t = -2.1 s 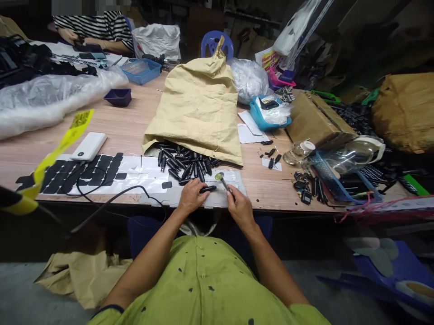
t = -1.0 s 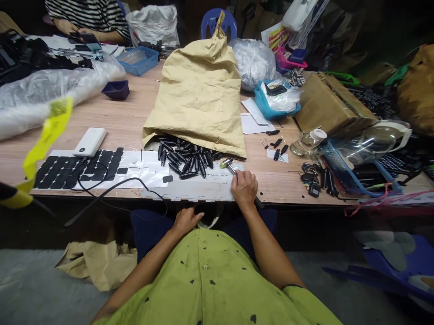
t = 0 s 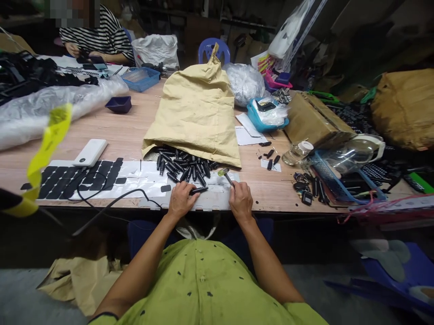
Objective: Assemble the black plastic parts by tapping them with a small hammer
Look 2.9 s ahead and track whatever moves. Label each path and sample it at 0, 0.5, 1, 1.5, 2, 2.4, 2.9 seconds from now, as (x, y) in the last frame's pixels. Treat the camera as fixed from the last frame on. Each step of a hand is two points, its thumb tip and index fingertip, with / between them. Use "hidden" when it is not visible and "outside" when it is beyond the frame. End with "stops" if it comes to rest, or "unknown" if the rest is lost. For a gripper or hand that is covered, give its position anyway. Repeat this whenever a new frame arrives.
small hammer with yellow-green tip: (230, 181) (213, 194) (207, 199) (232, 181) stops
left hand: (196, 191)/(195, 189) (198, 191)/(198, 188) (198, 192)/(198, 190) (196, 187)/(196, 192) (193, 186)/(191, 198) (195, 190)/(192, 197) (195, 198)/(194, 194)
right hand: (232, 186)/(228, 182) (217, 200)/(210, 194) (211, 202)/(205, 197) (235, 186)/(232, 181) stops

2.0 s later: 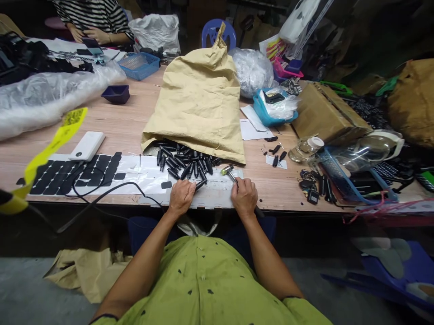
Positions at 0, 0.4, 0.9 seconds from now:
left hand: (194, 183)/(192, 195) (197, 187)/(193, 194) (196, 195)/(196, 191)

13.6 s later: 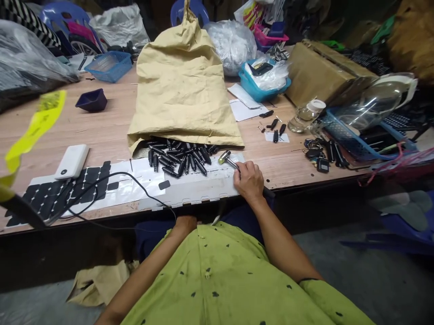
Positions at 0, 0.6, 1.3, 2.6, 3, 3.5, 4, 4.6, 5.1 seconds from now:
black plastic part: (171, 172) (174, 179) (206, 184) (210, 181) (218, 208) hidden hidden hidden hidden
black plastic part: (200, 166) (200, 166) (200, 166) (200, 166) (200, 166) (200, 166) (200, 166) (203, 180) (204, 180)
left hand: (200, 223)/(199, 220) (165, 179)/(172, 177) (202, 184)/(203, 179) (206, 184)/(206, 180) (213, 208)/(215, 203) (202, 217)/(204, 210) (203, 186)/(213, 180) (199, 183)/(201, 180) (202, 182)/(203, 179)
right hand: (238, 170)/(235, 164) (239, 172)/(236, 167) (239, 177)/(234, 177) (233, 178)/(226, 169) (241, 169)/(237, 162) stops

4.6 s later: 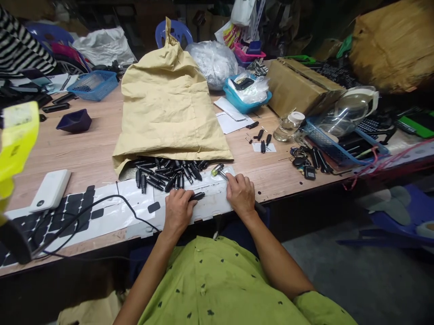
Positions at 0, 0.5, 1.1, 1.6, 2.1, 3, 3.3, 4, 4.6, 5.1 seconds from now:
small hammer with yellow-green tip: (225, 178) (226, 178) (229, 178) (220, 199) (217, 202) (217, 204) (212, 205) (228, 181) stops
black plastic part: (195, 197) (197, 197) (196, 197) (200, 197) (198, 198) (197, 197) (194, 197) (197, 195) (197, 193) (212, 240)
left hand: (192, 199)/(194, 196) (195, 198)/(196, 195) (195, 199)/(197, 194) (197, 200)/(203, 195) (197, 199)/(201, 195) (196, 201)/(200, 195) (196, 201)/(199, 191) (198, 197)/(200, 193) (193, 192)/(198, 195) (210, 237)/(211, 242)
right hand: (229, 182)/(226, 174) (231, 182)/(226, 174) (233, 181)/(229, 175) (223, 203)/(215, 195) (221, 206)/(212, 197) (220, 208)/(211, 198) (217, 209)/(207, 199) (233, 186)/(227, 179) stops

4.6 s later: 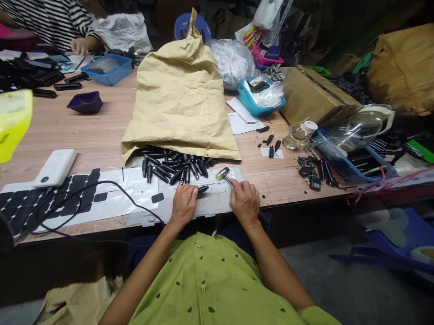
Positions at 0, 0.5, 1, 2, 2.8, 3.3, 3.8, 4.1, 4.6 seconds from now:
small hammer with yellow-green tip: (230, 182) (229, 182) (228, 182) (230, 182) (227, 199) (220, 201) (232, 185) (238, 179) (235, 180)
black plastic part: (200, 190) (210, 238) hidden hidden hidden hidden hidden hidden hidden
black plastic part: (176, 177) (176, 177) (176, 177) (203, 192) (206, 192) (204, 193) (206, 191) (206, 189) (211, 211)
left hand: (195, 188)/(200, 191) (208, 234)/(208, 239) (204, 227)/(207, 224) (200, 195)/(201, 188) (200, 194)/(203, 191) (202, 195)/(203, 191) (201, 193)/(203, 191) (198, 189)/(201, 193) (203, 210)/(205, 214)
right hand: (234, 188)/(230, 180) (234, 188)/(229, 180) (234, 188)/(230, 180) (235, 188)/(231, 181) (229, 205)/(223, 194) (223, 208)/(215, 194) (235, 191)/(229, 182) (241, 184)/(237, 178) (239, 185)/(236, 177)

